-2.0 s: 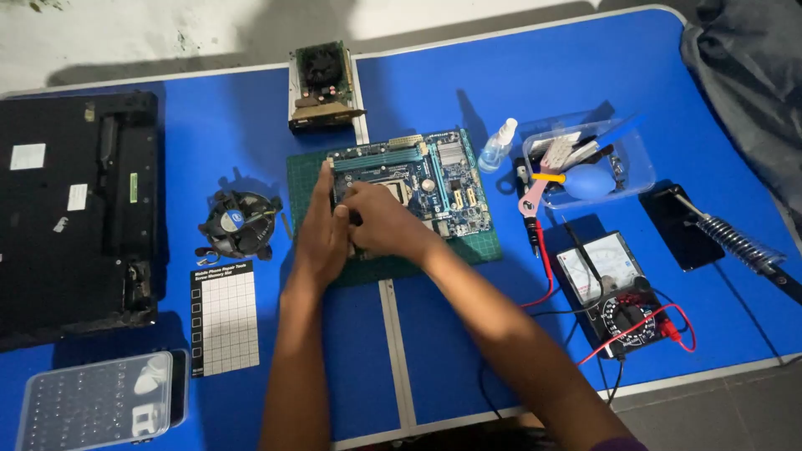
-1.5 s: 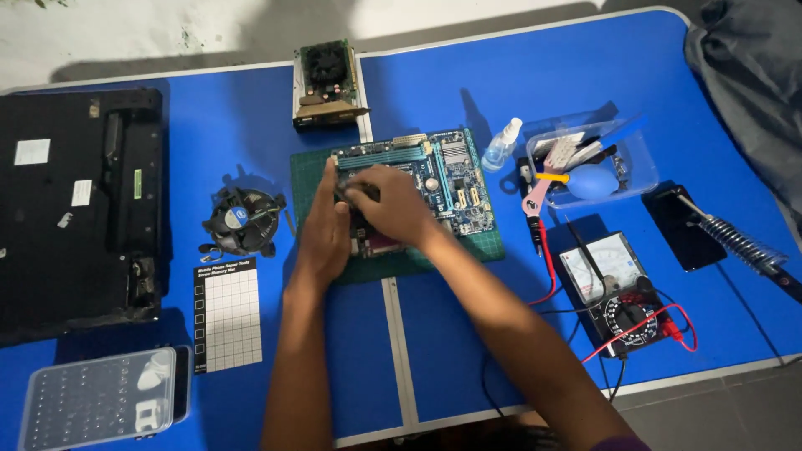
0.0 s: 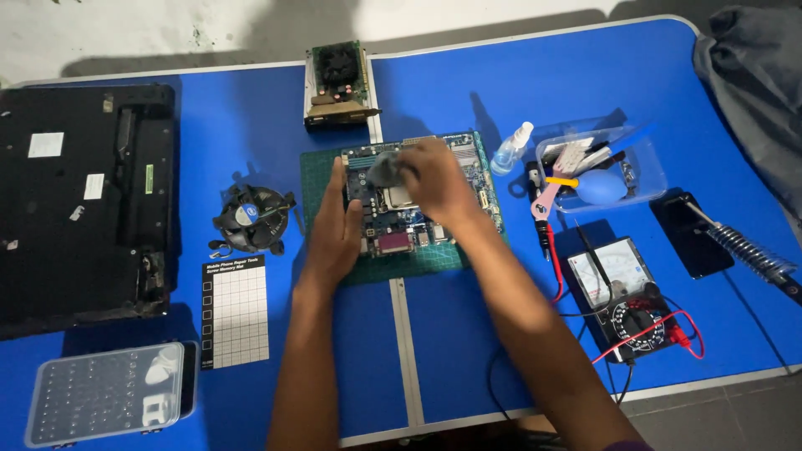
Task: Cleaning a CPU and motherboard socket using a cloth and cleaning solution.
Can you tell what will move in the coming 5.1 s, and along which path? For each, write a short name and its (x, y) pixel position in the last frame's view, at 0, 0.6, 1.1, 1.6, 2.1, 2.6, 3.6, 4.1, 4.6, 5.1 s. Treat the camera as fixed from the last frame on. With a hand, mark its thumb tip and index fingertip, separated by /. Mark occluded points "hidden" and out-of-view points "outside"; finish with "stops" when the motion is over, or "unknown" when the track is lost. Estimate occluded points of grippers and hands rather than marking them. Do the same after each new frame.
gray cleaning cloth: (386, 170) (383, 178) (404, 147) (395, 201) (390, 203) (378, 210) (379, 225) (380, 226) (378, 196) (370, 171)
left hand: (356, 195)/(336, 155) (361, 196)/(340, 156) (365, 198)/(353, 162) (364, 205)/(355, 165) (362, 206)/(357, 165) (362, 208)/(357, 165) (360, 204)/(351, 160) (359, 215)/(355, 162) (355, 224)/(358, 162) (354, 223)/(333, 156)
right hand: (404, 171)/(398, 168) (403, 181)/(398, 178) (431, 144)/(418, 140) (418, 219)/(409, 220) (417, 205)/(405, 201) (406, 235)/(392, 227) (401, 232)/(384, 230) (398, 225)/(389, 230) (395, 194)/(383, 193) (387, 175)/(386, 170)

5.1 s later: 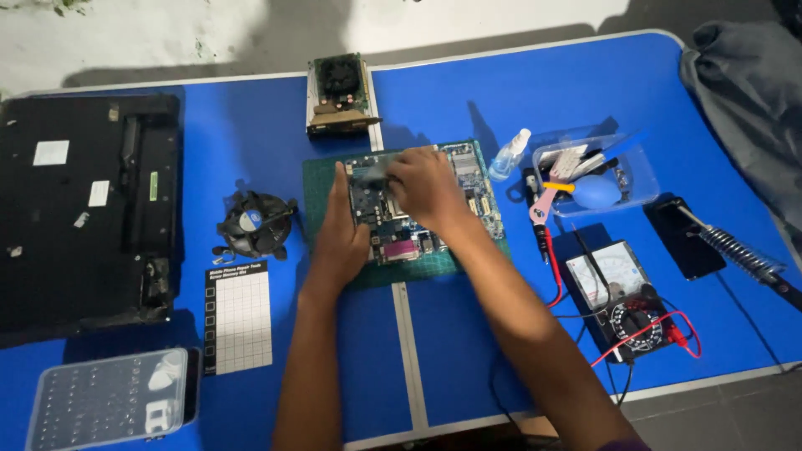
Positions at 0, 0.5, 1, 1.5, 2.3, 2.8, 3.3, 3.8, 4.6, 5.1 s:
gray cleaning cloth: (372, 177) (362, 184) (393, 163) (408, 152) (401, 160) (396, 161) (397, 171) (396, 169) (397, 173) (384, 169)
right hand: (390, 181)/(388, 176) (358, 182)/(360, 186) (377, 182)/(404, 173) (384, 175)/(412, 159) (377, 187)/(410, 159) (371, 195)/(412, 165) (408, 167)/(424, 154) (394, 178)/(420, 145) (410, 190)/(406, 153) (365, 208)/(387, 179)

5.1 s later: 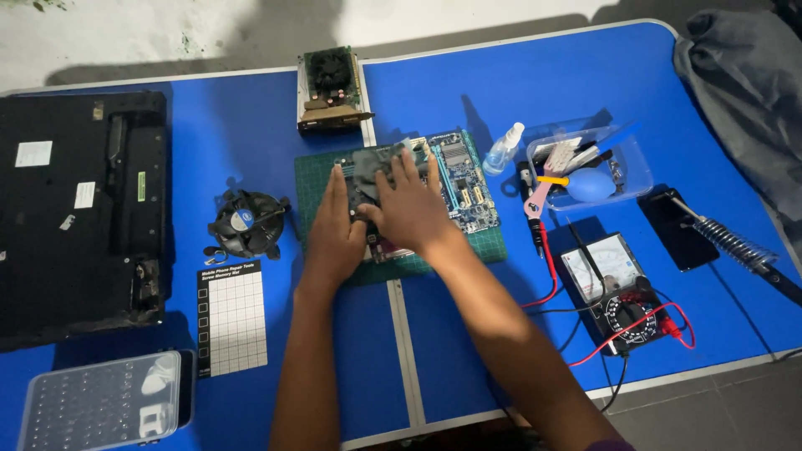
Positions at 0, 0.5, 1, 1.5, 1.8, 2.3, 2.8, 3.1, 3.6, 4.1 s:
gray cleaning cloth: (376, 167) (397, 154) (366, 169) (358, 168) (361, 165) (364, 174) (362, 173) (367, 172) (381, 169) (371, 174)
right hand: (358, 206)/(379, 176) (356, 207)/(380, 167) (355, 211)/(368, 172) (346, 211)/(353, 183) (347, 210)/(364, 174) (353, 200)/(380, 183) (350, 201)/(369, 187) (358, 195)/(379, 183) (397, 156)/(392, 156) (392, 183)/(392, 187)

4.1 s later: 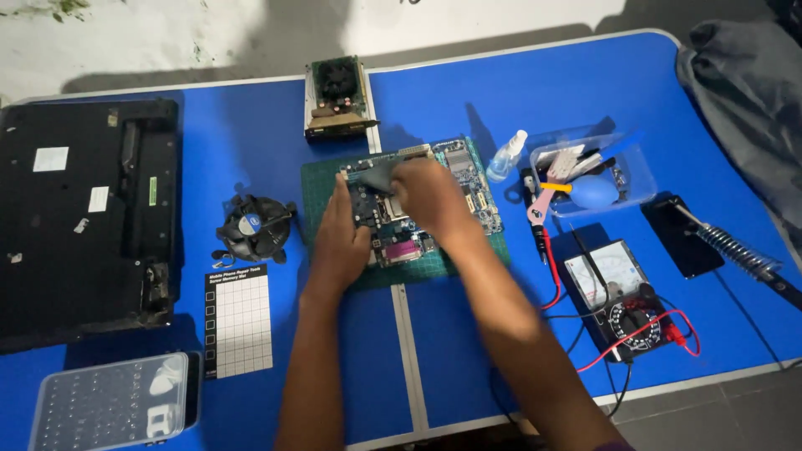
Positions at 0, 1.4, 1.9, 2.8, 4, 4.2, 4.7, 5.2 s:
gray cleaning cloth: (376, 179) (402, 174) (402, 184) (418, 184) (420, 199) (422, 197) (427, 181) (426, 196)
left hand: (358, 229)/(338, 172) (361, 229)/(345, 172) (360, 229)/(348, 173) (359, 230)/(349, 175) (361, 231)/(346, 171) (360, 231)/(347, 172) (358, 232)/(359, 179) (359, 232)/(361, 181)
right hand: (397, 188)/(397, 191) (420, 185)/(417, 185) (420, 196)/(420, 193) (429, 189)/(423, 190) (427, 206)/(408, 190) (430, 198)/(405, 180) (430, 181)/(414, 170) (430, 219)/(417, 185)

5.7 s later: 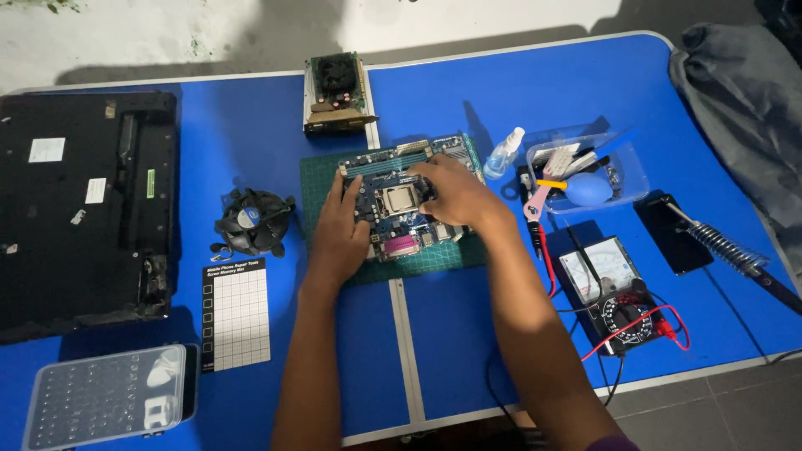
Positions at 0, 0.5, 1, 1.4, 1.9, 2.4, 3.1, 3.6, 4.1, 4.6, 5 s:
gray cleaning cloth: (425, 188) (422, 189) (422, 190) (421, 191) (422, 185) (410, 184) (414, 175) (416, 194) (410, 192) stops
metal CPU socket cover: (399, 198) (399, 198) (399, 198) (399, 198) (396, 195) (384, 193) (361, 201) stops
left hand: (359, 225)/(360, 175) (358, 225)/(362, 176) (358, 224)/(364, 177) (359, 224)/(363, 178) (358, 224)/(344, 167) (362, 226)/(342, 176) (360, 222)/(342, 172) (361, 224)/(339, 168) stops
right hand: (422, 208)/(411, 173) (419, 208)/(413, 176) (419, 216)/(416, 177) (418, 213)/(412, 177) (416, 205)/(407, 171) (400, 203)/(389, 172) (398, 184)/(387, 166) (405, 210)/(397, 190) (407, 206)/(396, 182) (406, 209)/(396, 185) (404, 202)/(391, 185)

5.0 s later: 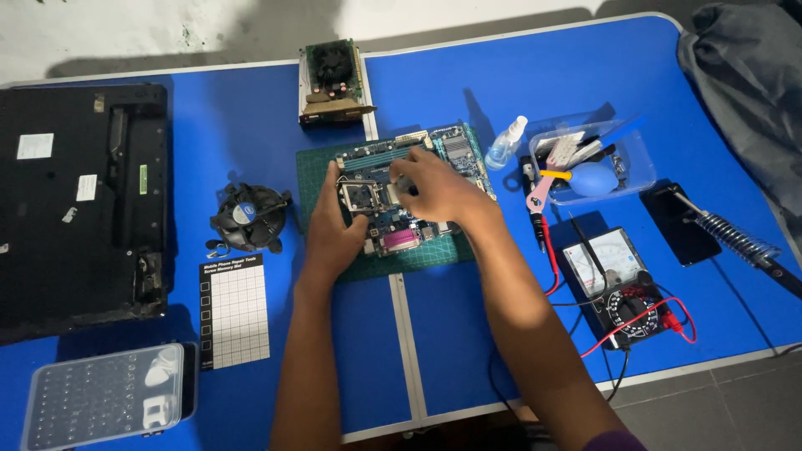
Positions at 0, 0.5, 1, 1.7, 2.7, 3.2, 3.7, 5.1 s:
gray cleaning cloth: (406, 185) (404, 157) (393, 172) (411, 176) (408, 181) (410, 181) (403, 181) (454, 193)
left hand: (357, 218)/(331, 160) (357, 218)/(330, 159) (357, 219)/(330, 160) (357, 218)/(327, 160) (359, 218)/(325, 159) (359, 215)/(324, 157) (358, 216)/(324, 158) (358, 216)/(349, 160)
right hand: (403, 195)/(389, 177) (399, 178)/(390, 174) (398, 188)/(376, 190) (403, 179)/(388, 167) (406, 187)/(387, 173) (406, 194)/(392, 175) (408, 194)/(385, 173) (418, 145)/(419, 160)

